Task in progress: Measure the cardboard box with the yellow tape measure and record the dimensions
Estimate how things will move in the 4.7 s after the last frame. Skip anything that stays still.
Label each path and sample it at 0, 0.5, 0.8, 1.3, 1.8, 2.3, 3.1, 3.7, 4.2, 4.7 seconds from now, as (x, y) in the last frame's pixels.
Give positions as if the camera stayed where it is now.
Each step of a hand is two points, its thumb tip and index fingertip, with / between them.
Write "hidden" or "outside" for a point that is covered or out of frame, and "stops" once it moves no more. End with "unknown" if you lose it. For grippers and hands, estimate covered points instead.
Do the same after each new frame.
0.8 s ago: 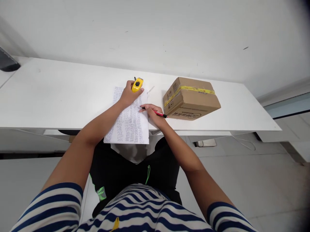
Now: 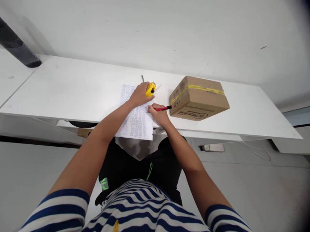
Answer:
yellow tape measure: (151, 89) (151, 89) (150, 88) (150, 89) (149, 88) (150, 89) (143, 80) (189, 111) (207, 156) (206, 154)
red and black pen: (160, 109) (161, 109) (163, 108) (161, 108) (161, 108) (163, 107) (149, 106) (150, 104) stops
cardboard box with yellow tape: (198, 99) (198, 99) (198, 99) (198, 99) (198, 99) (198, 99) (198, 99) (198, 99) (202, 96) (185, 108)
left hand: (153, 97)/(152, 88) (153, 98)/(152, 87) (153, 97)/(152, 86) (153, 97)/(151, 86) (153, 97)/(151, 86) (153, 97)/(151, 86) (148, 87)/(142, 75) (213, 120)/(194, 93) (194, 111)/(209, 87) (173, 120)/(187, 98)
right hand: (148, 106)/(151, 113) (148, 106)/(152, 113) (149, 105)/(153, 112) (149, 105)/(153, 112) (150, 105)/(154, 112) (151, 105)/(157, 111) (147, 103)/(144, 98) (170, 118)/(198, 106) (196, 157)/(205, 151) (199, 152)/(207, 150)

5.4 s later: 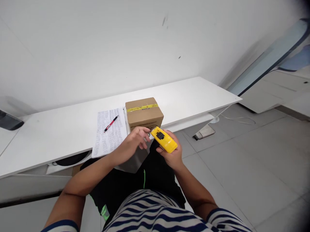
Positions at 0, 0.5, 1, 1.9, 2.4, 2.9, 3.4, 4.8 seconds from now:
yellow tape measure: (164, 140) (158, 155) (154, 157) (165, 100) (175, 111) (145, 128) (150, 126) (150, 127)
left hand: (146, 132)/(149, 133) (146, 156)/(147, 142) (142, 158)/(141, 145) (132, 110)/(125, 119) (120, 100)/(118, 106) (140, 98)/(135, 102) (143, 101)/(133, 101) (142, 100)/(135, 101)
right hand: (155, 149)/(162, 132) (151, 161)/(158, 142) unknown

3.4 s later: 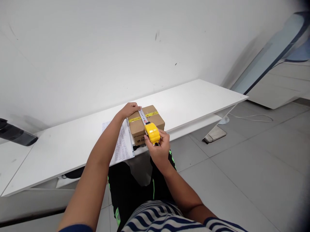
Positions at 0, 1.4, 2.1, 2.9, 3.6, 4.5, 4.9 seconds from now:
yellow tape measure: (153, 133) (153, 134) (156, 133) (205, 142) (182, 133) (180, 105) (169, 107)
left hand: (144, 109)/(135, 110) (143, 108)/(137, 110) (140, 103)/(139, 107) (153, 126)/(150, 110) (147, 131)/(130, 117) (133, 113)/(128, 119) (136, 115)/(131, 119)
right hand: (145, 137)/(155, 131) (145, 138)/(156, 133) (148, 136)/(158, 133) (193, 138)/(207, 139) (181, 133)/(182, 129) (175, 104)/(183, 96) (163, 108)/(170, 99)

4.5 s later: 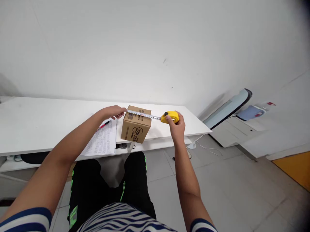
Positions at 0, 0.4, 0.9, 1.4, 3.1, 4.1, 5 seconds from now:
yellow tape measure: (170, 117) (161, 117) (139, 137) (96, 123) hidden (108, 113) hidden
red and black pen: (104, 125) (104, 125) (104, 125) (104, 125) (120, 128) stops
left hand: (129, 112)/(122, 115) (131, 114)/(126, 116) (125, 124)/(120, 135) (93, 113)/(95, 117) unknown
right hand: (167, 116)/(174, 112) (157, 116)/(163, 111) (133, 142)/(146, 133) (106, 133)/(108, 121) (111, 126)/(116, 133) stops

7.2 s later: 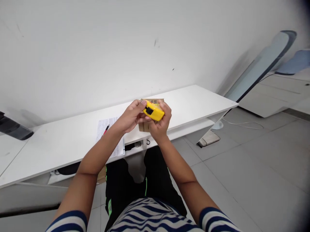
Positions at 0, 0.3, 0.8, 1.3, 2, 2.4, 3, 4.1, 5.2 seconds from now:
yellow tape measure: (154, 111) (174, 107) (178, 102) (173, 102) (150, 119) (147, 116) (148, 116) (177, 131) (168, 107)
cardboard box with yellow tape: (150, 116) (150, 116) (150, 116) (150, 116) (150, 116) (150, 116) (150, 116) (141, 115) (141, 120)
left hand: (148, 100)/(145, 107) (154, 95)/(148, 102) (141, 99)/(138, 106) (146, 102)/(139, 109) (153, 86)/(148, 93) (159, 96)/(151, 100) (159, 96)/(150, 100) (138, 119)/(128, 105) (125, 112)/(120, 119)
right hand: (146, 117)/(160, 100) (177, 109)/(182, 95) (175, 99)/(175, 95) (171, 100)/(169, 97) (147, 120)/(150, 114) (142, 117)/(147, 108) (142, 119)/(149, 108) (170, 129)/(180, 128) (165, 115)/(167, 104)

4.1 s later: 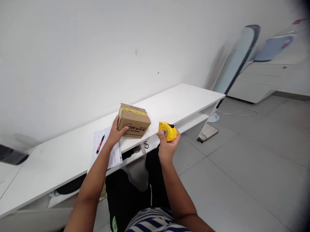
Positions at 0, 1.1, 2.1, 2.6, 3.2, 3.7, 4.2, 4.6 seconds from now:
yellow tape measure: (168, 131) (155, 110) (130, 128) (81, 139) (95, 133) (106, 134) stops
red and black pen: (100, 144) (100, 144) (100, 144) (100, 144) (122, 140) (124, 138) stops
left hand: (130, 125)/(120, 114) (116, 120)/(112, 128) (106, 129)/(107, 136) (73, 136)/(87, 135) (102, 134)/(93, 132) (111, 138)/(105, 131) stops
right hand: (161, 130)/(171, 128) (154, 117)/(155, 106) (130, 132)/(123, 119) (98, 141)/(95, 133) (111, 139)/(114, 139) (113, 139)/(120, 142) stops

